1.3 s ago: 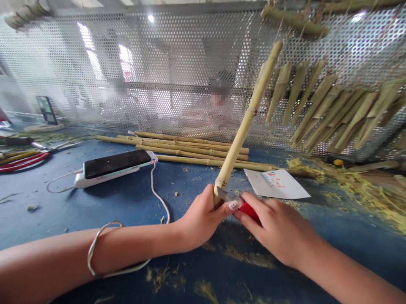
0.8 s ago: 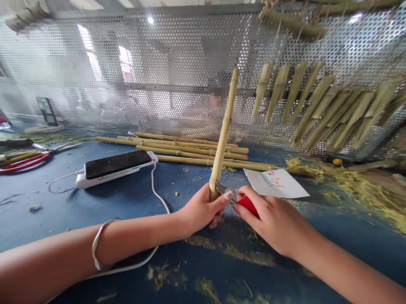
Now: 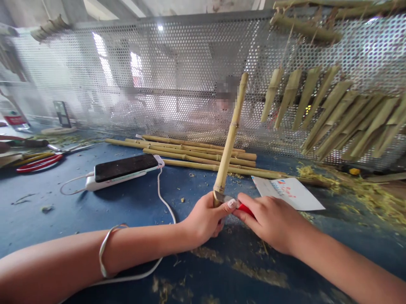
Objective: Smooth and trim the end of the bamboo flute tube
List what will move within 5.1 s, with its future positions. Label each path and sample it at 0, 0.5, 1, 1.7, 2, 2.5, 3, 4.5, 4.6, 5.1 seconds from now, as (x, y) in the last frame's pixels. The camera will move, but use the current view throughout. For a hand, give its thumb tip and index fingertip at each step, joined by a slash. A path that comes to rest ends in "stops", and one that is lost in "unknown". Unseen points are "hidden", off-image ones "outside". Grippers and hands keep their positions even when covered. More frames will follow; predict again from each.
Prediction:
left hand: (239, 199)/(224, 206) (233, 191)/(223, 208) (238, 197)/(226, 209) (239, 200)/(226, 210) (241, 204)/(226, 208) (241, 201)/(225, 210) (237, 197)/(224, 206) (240, 197)/(225, 207) stops

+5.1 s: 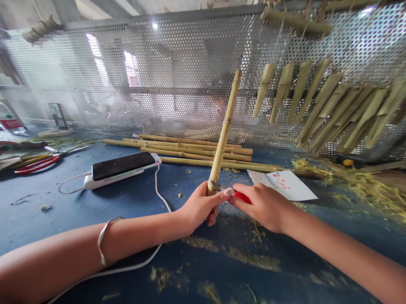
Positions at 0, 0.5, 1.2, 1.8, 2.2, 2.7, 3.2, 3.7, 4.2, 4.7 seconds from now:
bamboo flute tube: (224, 134) (224, 134) (226, 135) (228, 136) (227, 136) (228, 137) (233, 136) (237, 139) stops
right hand: (229, 197)/(241, 206) (230, 198)/(239, 203) (233, 197)/(247, 204) (234, 197)/(247, 206) (232, 196)/(244, 201) (236, 198)/(249, 204) (236, 198)/(250, 205) (236, 197)/(250, 203) (233, 199)/(243, 202) (236, 198)/(251, 205)

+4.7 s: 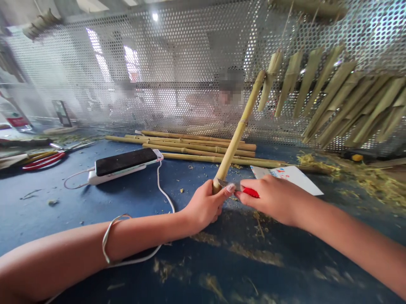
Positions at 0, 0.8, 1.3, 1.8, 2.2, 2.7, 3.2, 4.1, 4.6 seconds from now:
red-handled utility knife: (248, 191) (245, 192) (243, 193) (245, 193) (241, 193) (242, 194) stops
left hand: (236, 185)/(222, 193) (235, 185)/(224, 193) (235, 185)/(223, 193) (241, 189)/(224, 194) (233, 182)/(221, 194) (237, 187)/(221, 200) (239, 190)/(223, 198) (237, 186)/(222, 198) (240, 193)/(225, 200)
right hand: (238, 193)/(254, 200) (235, 194)/(248, 200) (235, 194)/(244, 200) (236, 195)/(245, 202) (234, 192)/(241, 199) (235, 196)/(242, 200) (233, 195)/(241, 201) (232, 194)/(241, 200) (234, 197)/(239, 203)

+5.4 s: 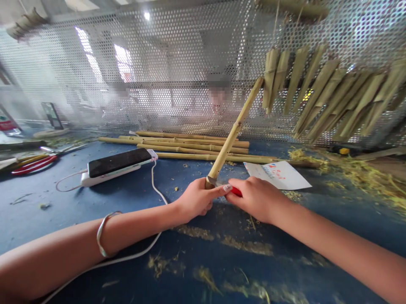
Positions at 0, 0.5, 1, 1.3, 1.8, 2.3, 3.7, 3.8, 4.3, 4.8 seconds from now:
bamboo flute tube: (234, 133) (227, 130) (236, 126) (216, 123) (218, 127) (218, 130) (223, 130) (223, 130) (228, 132) (231, 134)
left hand: (232, 188)/(215, 192) (230, 186)/(214, 192) (231, 186)/(214, 192) (226, 181)/(212, 189) (230, 185)/(215, 191) (226, 181)/(212, 188) (229, 189)/(214, 192) stops

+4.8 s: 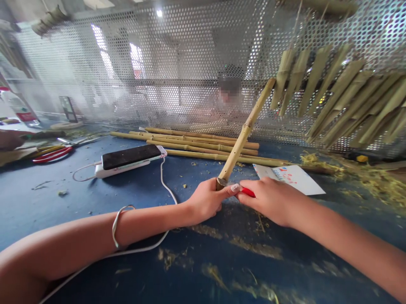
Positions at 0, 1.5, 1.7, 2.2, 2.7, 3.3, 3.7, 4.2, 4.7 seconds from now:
bamboo flute tube: (244, 133) (245, 130) (240, 129) (238, 129) (239, 128) (241, 131) stops
red-handled utility knife: (247, 191) (247, 192) (242, 191) (245, 191) (246, 191) (255, 172) (247, 189) stops
left hand: (240, 187)/(224, 193) (243, 189)/(224, 192) (240, 183)/(223, 190) (242, 187)/(222, 191) (244, 189)/(222, 191) (235, 191)/(222, 188) (232, 192)/(223, 190) (240, 185)/(225, 190) (241, 185)/(223, 193)
right hand: (239, 194)/(246, 199) (237, 193)/(248, 201) (235, 191)/(242, 196) (235, 193)/(245, 198) (237, 193)/(247, 199) (243, 172)/(253, 179) (236, 189)/(248, 199) (241, 190)/(255, 200) (240, 190)/(253, 200)

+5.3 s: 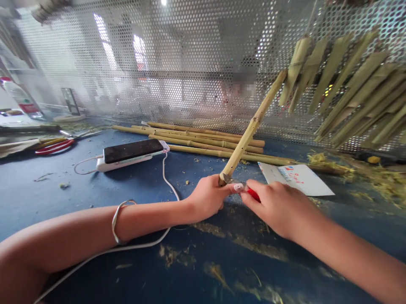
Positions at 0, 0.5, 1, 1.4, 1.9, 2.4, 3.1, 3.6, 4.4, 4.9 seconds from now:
red-handled utility knife: (252, 193) (253, 189) (251, 192) (250, 182) (251, 189) (259, 173) (250, 190) (251, 192) (251, 193) (248, 194)
right hand: (244, 192)/(254, 200) (244, 187)/(249, 197) (243, 190)/(251, 199) (247, 181)/(255, 185) (242, 189)/(251, 198) (251, 173)/(261, 176) (242, 190)/(249, 195) (242, 190)/(246, 200) (243, 190)/(249, 197) (243, 194)/(251, 197)

